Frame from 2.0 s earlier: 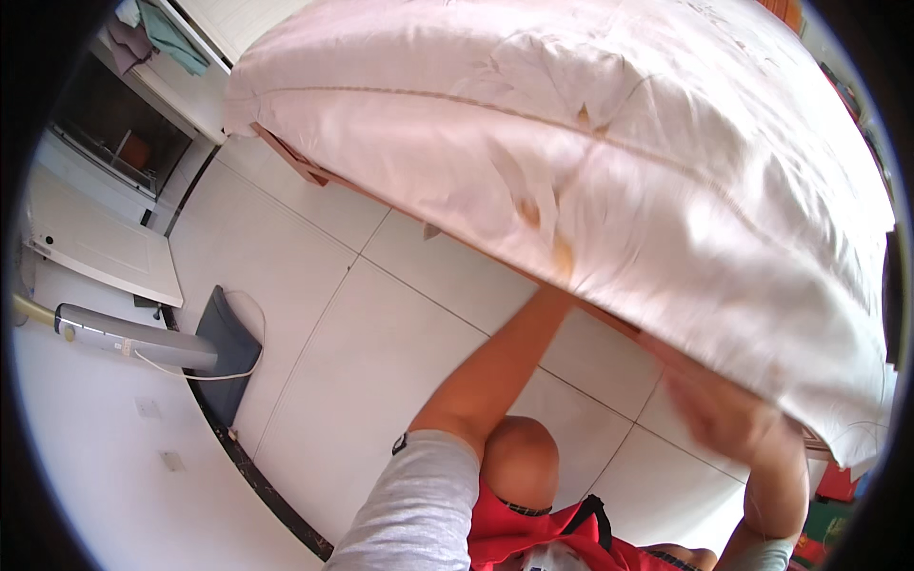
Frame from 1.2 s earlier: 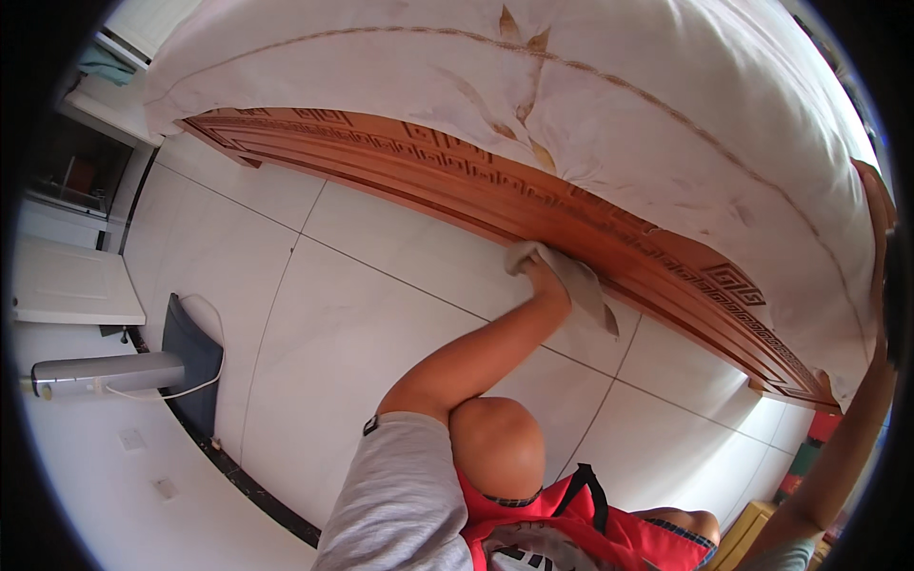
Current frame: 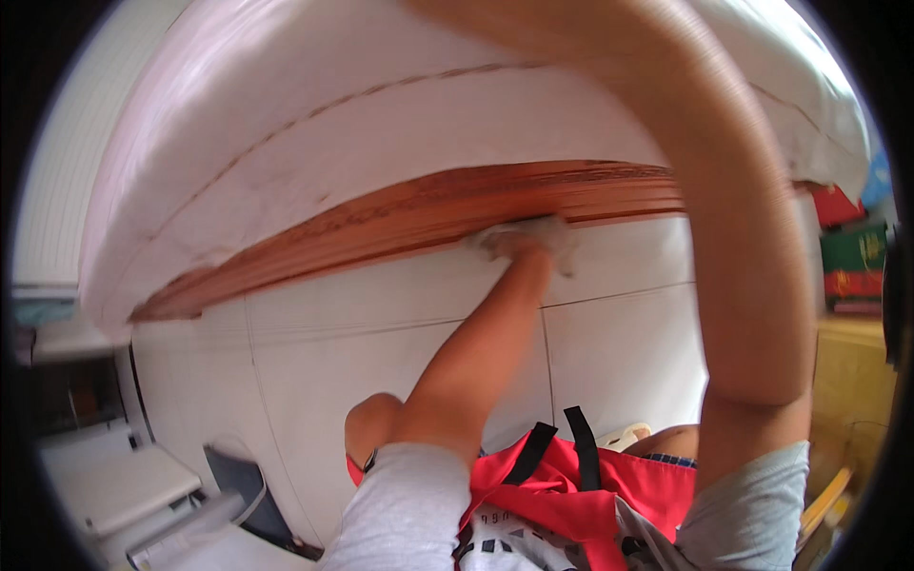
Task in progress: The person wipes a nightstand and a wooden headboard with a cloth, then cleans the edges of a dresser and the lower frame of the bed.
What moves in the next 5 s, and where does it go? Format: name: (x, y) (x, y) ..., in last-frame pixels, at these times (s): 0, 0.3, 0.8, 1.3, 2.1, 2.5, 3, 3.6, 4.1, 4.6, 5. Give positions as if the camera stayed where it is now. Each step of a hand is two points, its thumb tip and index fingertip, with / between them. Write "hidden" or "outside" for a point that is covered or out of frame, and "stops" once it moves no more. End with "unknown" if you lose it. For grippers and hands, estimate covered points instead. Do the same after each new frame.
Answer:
gray cleaning cloth: (415, 265) (416, 266) (466, 257) (594, 233) (540, 257) (781, 195) (723, 221) (656, 202) (361, 299) (224, 277) (181, 308)
right hand: outside (513, 243)/(513, 234) (463, 234)/(452, 228) (599, 214)/(608, 209) (590, 232)/(576, 239) (787, 182)/(780, 176) (724, 203)/(719, 195) (640, 190)/(644, 179) (339, 367)/(326, 324) outside outside

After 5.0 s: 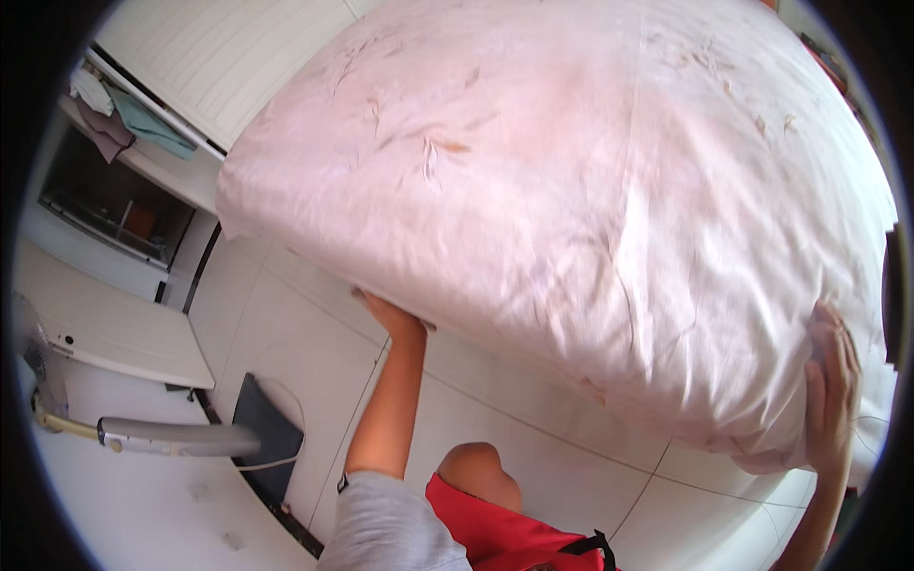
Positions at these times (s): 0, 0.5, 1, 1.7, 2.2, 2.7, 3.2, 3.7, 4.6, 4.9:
gray cleaning cloth: (393, 304) (358, 294) (305, 279) hidden hidden (404, 276) (277, 248) (269, 233) (341, 263) (350, 267)
pale pink floral bed sheet: (586, 200) (605, 175) (566, 102) (566, 130) (566, 137) (518, 96) stops
left hand: (357, 273)/(364, 266) (391, 281)/(385, 267) (336, 243)/(294, 235) (473, 293)/(432, 273) (535, 285)/(523, 268) (456, 247)/(462, 232) (265, 218)/(271, 211) (260, 231)/(267, 226) (338, 271)/(334, 264) (353, 277)/(350, 272)
right hand: (808, 362)/(812, 328) (809, 360)/(812, 337) (597, 268)/(581, 236) (648, 344)/(634, 271) (641, 342)/(622, 264) (508, 311)/(444, 213) (442, 268)/(413, 173) (417, 311)/(429, 170) (409, 307)/(423, 176) (410, 305)/(411, 179)

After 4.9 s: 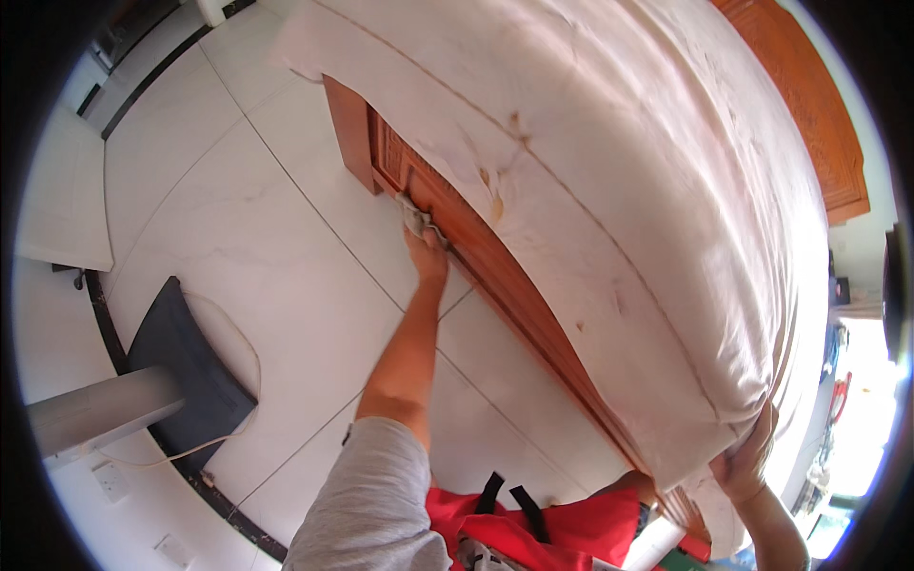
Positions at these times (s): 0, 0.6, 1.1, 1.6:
gray cleaning cloth: (416, 217) (464, 269) (423, 210) (397, 186)
left hand: (419, 235)/(407, 219) (468, 281)/(441, 261) (426, 206)/(415, 191) (408, 184)/(396, 168)
right hand: (696, 453)/(757, 396) (705, 436)/(757, 390) stops

